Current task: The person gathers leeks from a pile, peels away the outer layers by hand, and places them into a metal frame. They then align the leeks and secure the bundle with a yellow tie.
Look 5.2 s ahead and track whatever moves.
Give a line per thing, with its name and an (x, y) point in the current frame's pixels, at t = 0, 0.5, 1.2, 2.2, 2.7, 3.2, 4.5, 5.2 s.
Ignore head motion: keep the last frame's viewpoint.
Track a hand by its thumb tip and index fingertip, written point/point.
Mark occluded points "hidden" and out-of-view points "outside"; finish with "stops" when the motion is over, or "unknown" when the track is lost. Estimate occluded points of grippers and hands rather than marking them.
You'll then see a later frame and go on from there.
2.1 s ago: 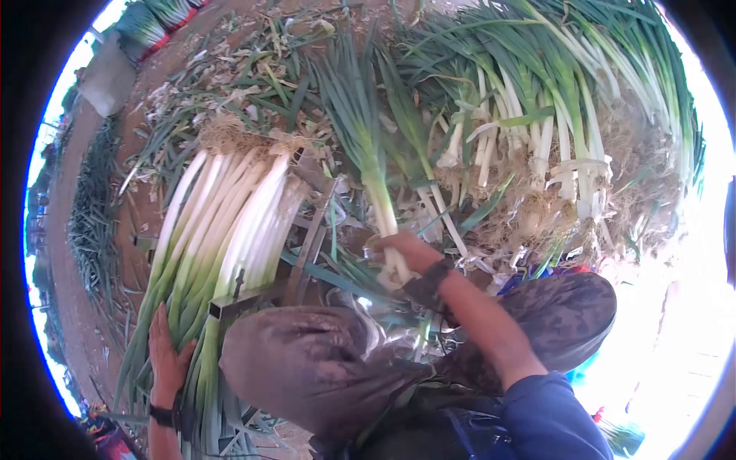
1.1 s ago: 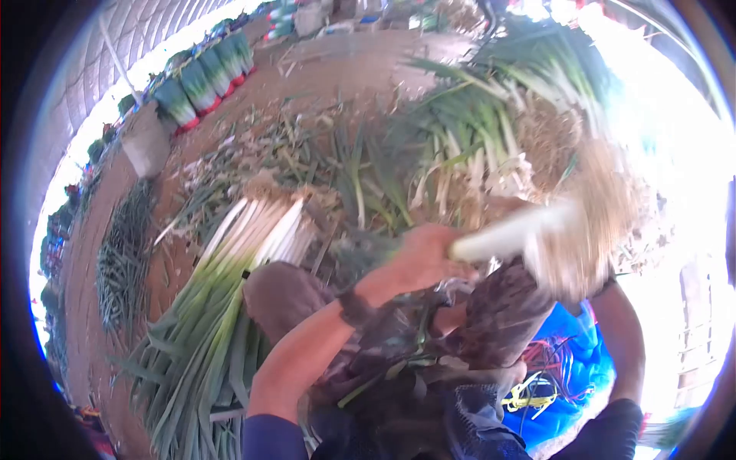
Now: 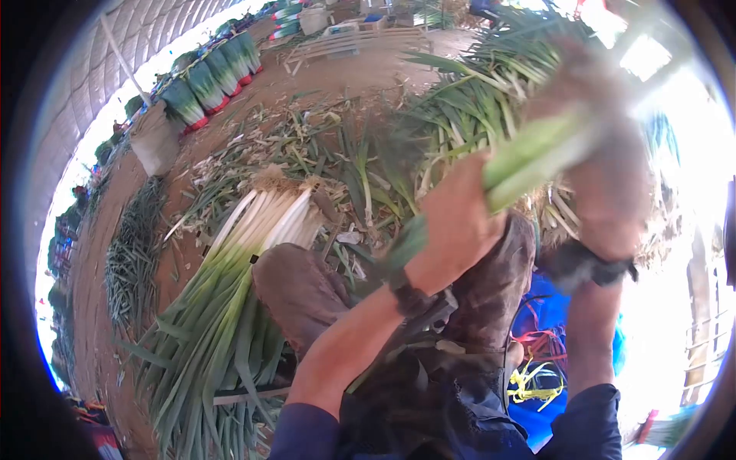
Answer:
pair of leeks: (512, 170) (360, 107) (241, 224) (223, 251) (230, 240) stops
pair of leeks: (415, 220) (415, 220) (415, 220) (415, 220) (415, 220) (415, 220) (406, 220) (386, 194)
thin leek: hidden hidden hidden (346, 168) (346, 168) (357, 169) (401, 185) (400, 197)
left hand: (501, 195)/(493, 158) (326, 110)/(346, 84) (206, 228)/(210, 212) (222, 254)/(209, 245) (219, 253)/(214, 241) (217, 257)/(212, 250) (218, 253)/(215, 241) (213, 259)/(214, 236)
right hand: (582, 89)/(559, 66) (573, 112)/(547, 98) (356, 116)/(360, 117) (253, 210)/(245, 198) (297, 189)/(296, 185) (365, 205)/(372, 208) (411, 242)/(421, 231) (402, 218)/(399, 211)

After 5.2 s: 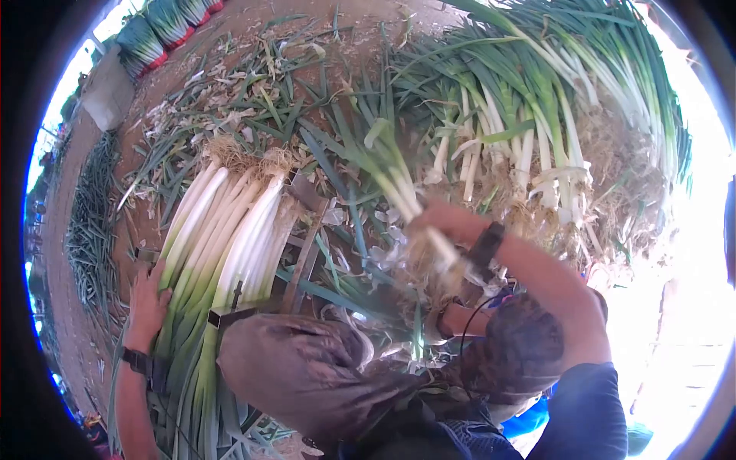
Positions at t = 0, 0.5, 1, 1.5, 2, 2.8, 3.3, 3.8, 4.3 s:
pair of leeks: (393, 184) (453, 176) (462, 201) (504, 133) (589, 256) (572, 275) hidden (94, 290) (194, 298)
thin leek: (403, 175) (449, 158) (445, 170) (427, 168) stops
left hand: (161, 290)/(156, 258) (334, 372)/(345, 316) (486, 235)/(498, 195) (547, 131)/(540, 65) (570, 324)/(560, 236) (533, 338)/(527, 290) unknown
right hand: (419, 231)/(411, 213) (506, 208)/(485, 169) (516, 243)/(499, 204) (524, 200)/(522, 152) (645, 238)/(584, 203) (659, 230)/(600, 205) unknown

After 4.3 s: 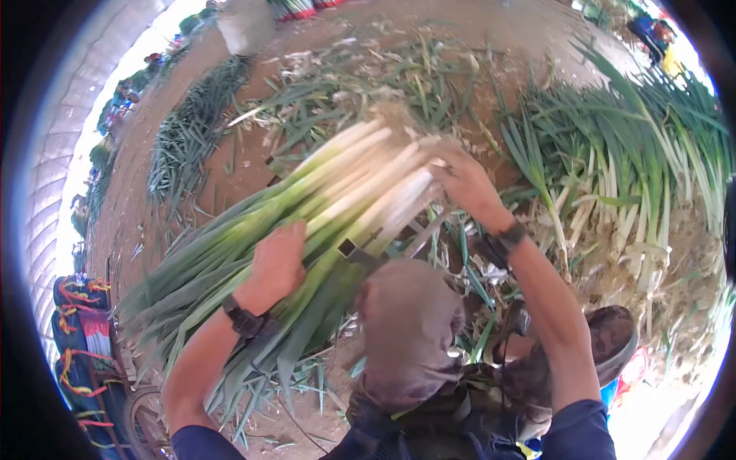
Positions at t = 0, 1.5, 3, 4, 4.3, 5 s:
pair of leeks: (316, 224) (342, 213) hidden hidden hidden hidden
bunch of three leeks: hidden hidden (668, 211) (587, 238) (556, 255) (575, 270)
handful of loose leek leaves: (466, 264) (479, 203) hidden hidden hidden hidden
left hand: (293, 263)/(298, 224) (316, 253)/(316, 216) (383, 350)/(411, 299) (551, 285)/(554, 280) (529, 304)/(528, 298) (550, 319)/(546, 319)
right hand: (437, 166)/(436, 149) (484, 215)/(489, 204) (660, 235)/(662, 235) (494, 400)/(485, 386) (614, 305)/(621, 295) (649, 272)/(647, 257)

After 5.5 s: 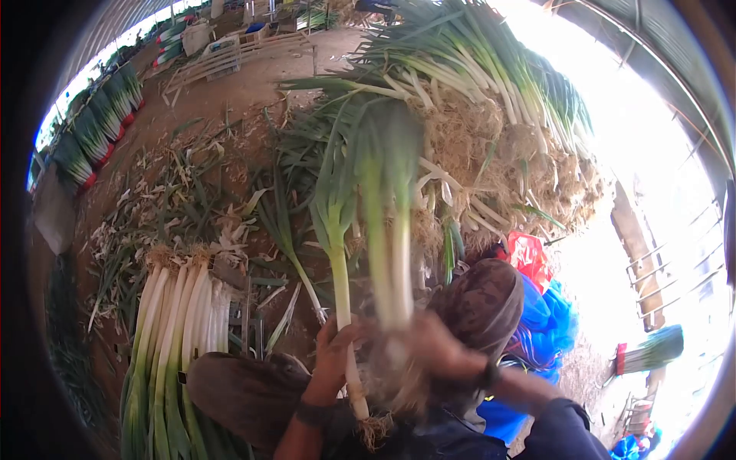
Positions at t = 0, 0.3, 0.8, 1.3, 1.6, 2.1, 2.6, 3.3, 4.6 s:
bunch of three leeks: (366, 259) (313, 334) (310, 354) (326, 307) (378, 355) (367, 336) (333, 331) (332, 359) (329, 341)
left hand: (354, 324)/(355, 319) (326, 370)/(332, 357) (321, 381)/(330, 368) (289, 335)/(253, 290) (406, 358)/(396, 303) (378, 308)/(372, 286) (359, 345)/(356, 305) (354, 355)/(361, 302) (351, 355)/(352, 305)
right hand: (394, 343)/(383, 331) (346, 432)/(334, 413) (340, 395)/(302, 377) (322, 287)/(295, 247) (377, 265)/(326, 222) (458, 80)/(438, 45) (538, 14)/outside (361, 94)/(370, 85) (488, 123)/(478, 99)

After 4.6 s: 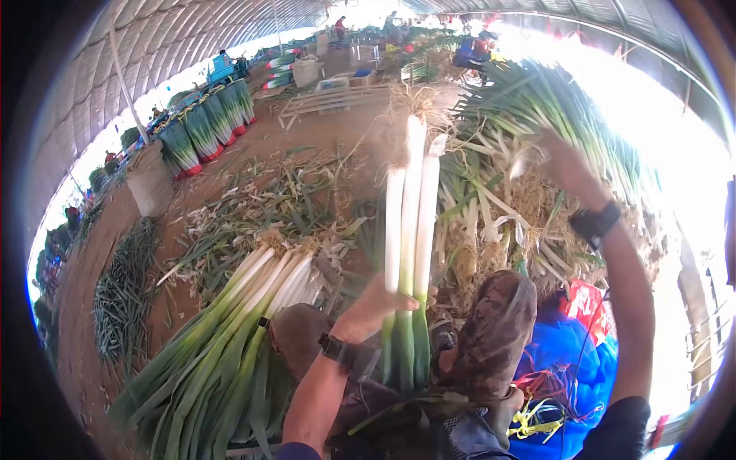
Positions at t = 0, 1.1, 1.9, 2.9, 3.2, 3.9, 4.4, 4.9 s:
bunch of three leeks: (406, 297) (434, 242) (179, 224) (195, 301) (212, 306) (248, 309) (247, 304) (240, 316)
left hand: (419, 306)/(428, 277) (466, 271)/(429, 209) (206, 221)/(173, 165) (186, 324)/(179, 305) (200, 321)/(196, 301) (246, 325)/(235, 302) (248, 325)/(238, 292) (243, 351)/(223, 320)
right hand: (532, 164)/(528, 148) (399, 177)/(386, 166) (409, 180)/(393, 150) (333, 273)/(333, 267) (277, 288)/(274, 284) (287, 287)/(285, 283) (264, 278)/(264, 261) (269, 282)/(272, 261)

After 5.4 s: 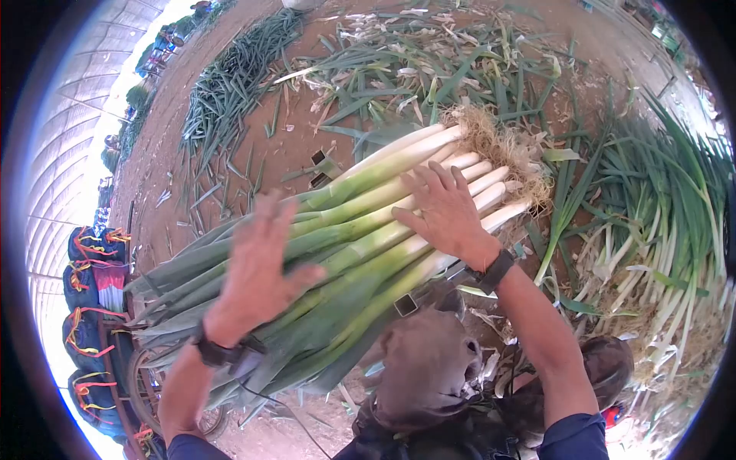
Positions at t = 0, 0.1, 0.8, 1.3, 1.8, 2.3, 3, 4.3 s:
single thick leek: hidden hidden hidden (692, 282) (692, 282) (684, 294) (706, 343) (612, 388)
left hand: (323, 272)/(292, 201) (283, 264)/(252, 208) (304, 296)/(277, 239) (274, 283)/(271, 243) (274, 270)/(258, 230) (268, 263)/(259, 225) (289, 272)/(273, 225) unknown
right hand: (400, 212)/(409, 172) (397, 216)/(407, 174) (398, 216)/(409, 176) (427, 205)/(441, 165) (683, 316)/(689, 311) (672, 312)/(678, 308) (685, 385)/(684, 376) (601, 423)/(631, 396)

